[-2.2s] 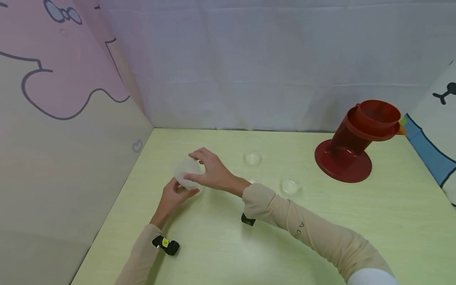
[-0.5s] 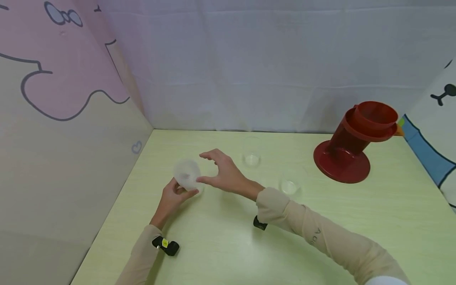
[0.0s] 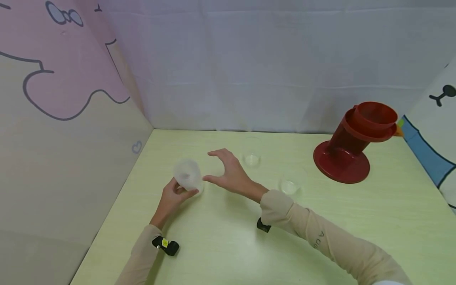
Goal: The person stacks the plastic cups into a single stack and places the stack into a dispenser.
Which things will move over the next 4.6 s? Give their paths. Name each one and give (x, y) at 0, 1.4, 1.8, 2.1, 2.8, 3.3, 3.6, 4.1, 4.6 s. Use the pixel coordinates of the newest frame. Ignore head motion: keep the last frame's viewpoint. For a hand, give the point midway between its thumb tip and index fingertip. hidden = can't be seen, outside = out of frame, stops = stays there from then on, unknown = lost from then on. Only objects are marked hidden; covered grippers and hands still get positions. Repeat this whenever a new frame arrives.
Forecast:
clear plastic cup: (218, 173) (218, 173) (218, 173) (217, 173) (216, 170) (215, 168) (216, 166) (215, 161) (213, 158)
right hand: (204, 166) (212, 168) (212, 170) (212, 171) (212, 169) (211, 166) (211, 164) (211, 159) (209, 155)

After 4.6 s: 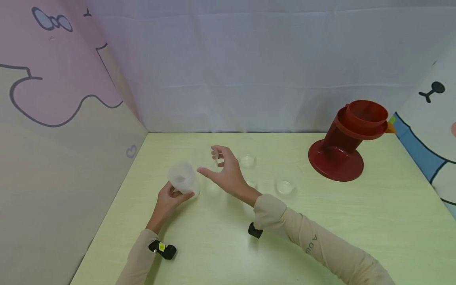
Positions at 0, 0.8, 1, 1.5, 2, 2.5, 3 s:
clear plastic cup: (207, 161) (202, 154) (200, 152) (193, 150) (185, 152) (179, 155) (177, 158)
right hand: (203, 157) (198, 152) (197, 150) (189, 147) (183, 148) (176, 151) (173, 154)

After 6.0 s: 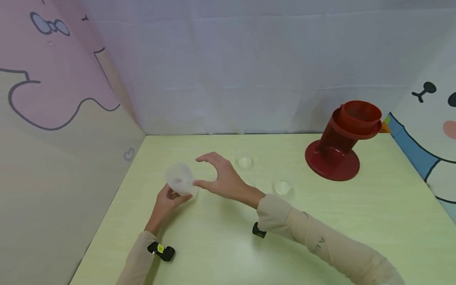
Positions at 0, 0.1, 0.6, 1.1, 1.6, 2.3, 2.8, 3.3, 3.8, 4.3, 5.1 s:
right hand: (193, 172) (195, 172) (205, 170) (218, 165) (228, 165) (236, 169) (240, 172) (243, 175) (243, 178) (243, 177) (240, 173)

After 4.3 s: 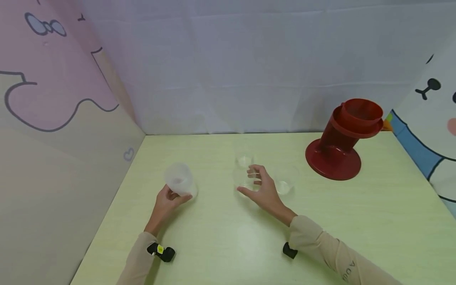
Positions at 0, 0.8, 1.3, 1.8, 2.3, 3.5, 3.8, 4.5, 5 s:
clear plastic cup: (245, 181) (242, 177) (239, 175) (236, 173) (233, 169) (218, 161) (214, 160) (205, 158) (198, 156)
right hand: (242, 177) (239, 174) (237, 171) (234, 169) (231, 165) (216, 159) (212, 157) (204, 155) (196, 153)

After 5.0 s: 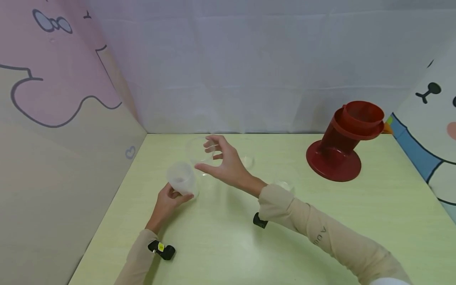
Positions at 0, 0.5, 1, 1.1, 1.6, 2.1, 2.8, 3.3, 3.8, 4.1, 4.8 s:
clear plastic cup: (202, 154) (193, 153) (186, 153) (184, 153) (181, 154) (176, 156) (176, 165) (178, 169) (181, 172) stops
right hand: (199, 151) (192, 149) (184, 149) (183, 150) (179, 150) (174, 153) (173, 160) (177, 166) (180, 170) (181, 171) (184, 173)

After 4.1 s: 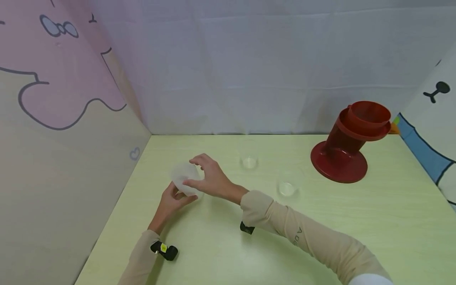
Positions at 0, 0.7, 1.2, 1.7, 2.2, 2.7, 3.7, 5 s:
right hand: (185, 172) (188, 175) (193, 179) (205, 183) (216, 191) (227, 197) (257, 203) (295, 191)

